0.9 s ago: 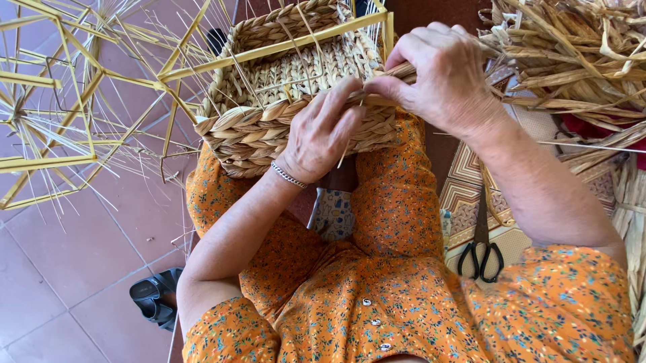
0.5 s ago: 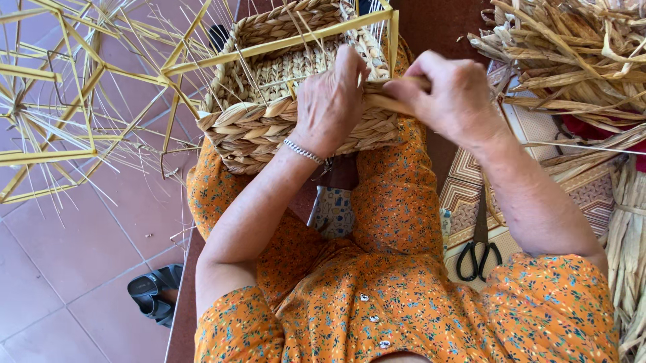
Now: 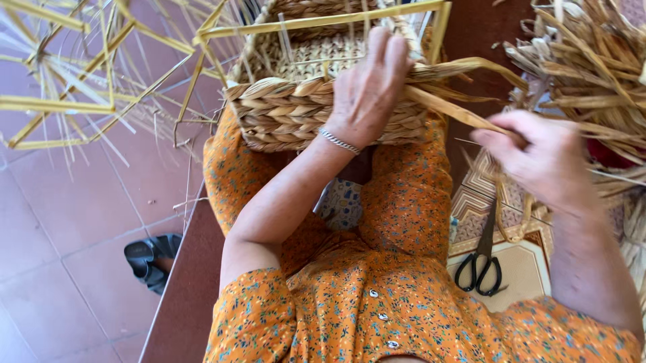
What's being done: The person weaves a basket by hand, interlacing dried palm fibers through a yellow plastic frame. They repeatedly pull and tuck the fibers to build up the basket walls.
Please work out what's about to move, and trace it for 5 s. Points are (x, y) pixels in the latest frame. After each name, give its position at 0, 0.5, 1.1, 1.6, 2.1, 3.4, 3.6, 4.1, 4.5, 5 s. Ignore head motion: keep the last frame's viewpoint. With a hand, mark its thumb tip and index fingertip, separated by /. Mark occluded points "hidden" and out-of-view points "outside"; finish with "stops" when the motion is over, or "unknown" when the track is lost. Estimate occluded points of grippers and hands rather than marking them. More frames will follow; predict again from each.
woven basket with yellow frame: (323, 76) (326, 78) (331, 73) (337, 75) (333, 79) (332, 83) (333, 82) (331, 79) stops
long dried palm fiber strand: (459, 113) (485, 33) outside (340, 6) (476, 74) (334, 129) (335, 159) (373, 218) (356, 202) (357, 191)
dried palm fiber strand: (469, 65) (469, 65) (469, 65) (469, 65) (469, 65) (496, 82) (495, 66) (479, 52) (467, 11) (463, 13)
left hand: (402, 60)/(397, 46) (417, 75)/(418, 61) (398, 99)/(409, 51) (397, 113)/(417, 78) (344, 145)/(355, 137) (354, 108)/(370, 102) (371, 126)/(380, 116) (394, 105)/(417, 74) (414, 55)/(406, 34) (403, 57)/(389, 38)
right hand: (477, 135)/(489, 125) (558, 6)/(571, 4) (435, 38)/(450, 21) (453, 43)/(440, 64) (565, 46)/(546, 35) (442, 67)/(427, 66) (435, 57)/(428, 63) (426, 39)/(430, 41) (434, 53)/(408, 52) (414, 58)/(413, 52)

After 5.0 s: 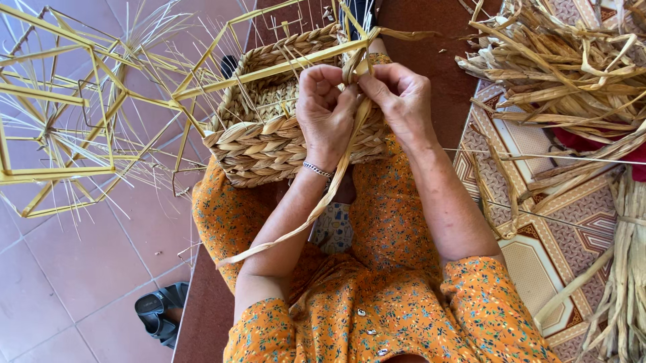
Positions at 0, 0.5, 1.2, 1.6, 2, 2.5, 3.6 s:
long dried palm fiber strand: (323, 204) (315, 200) (308, 187) stops
dried palm fiber strand: (399, 34) (411, 32) (355, 64) (316, 98) (273, 151) (254, 161) (254, 111)
left hand: (354, 79)/(337, 65) (350, 84)/(344, 56) (337, 113)/(339, 97) (307, 149)/(312, 140) (212, 177)/(195, 182) (191, 198)/(216, 194) (322, 117)/(305, 85)
right hand: (364, 79)/(364, 74) (363, 69)/(365, 61) (375, 51)/(386, 39) (374, 49)/(380, 37) (373, 43)/(378, 46) (367, 114)/(359, 65) (355, 94)/(352, 91)

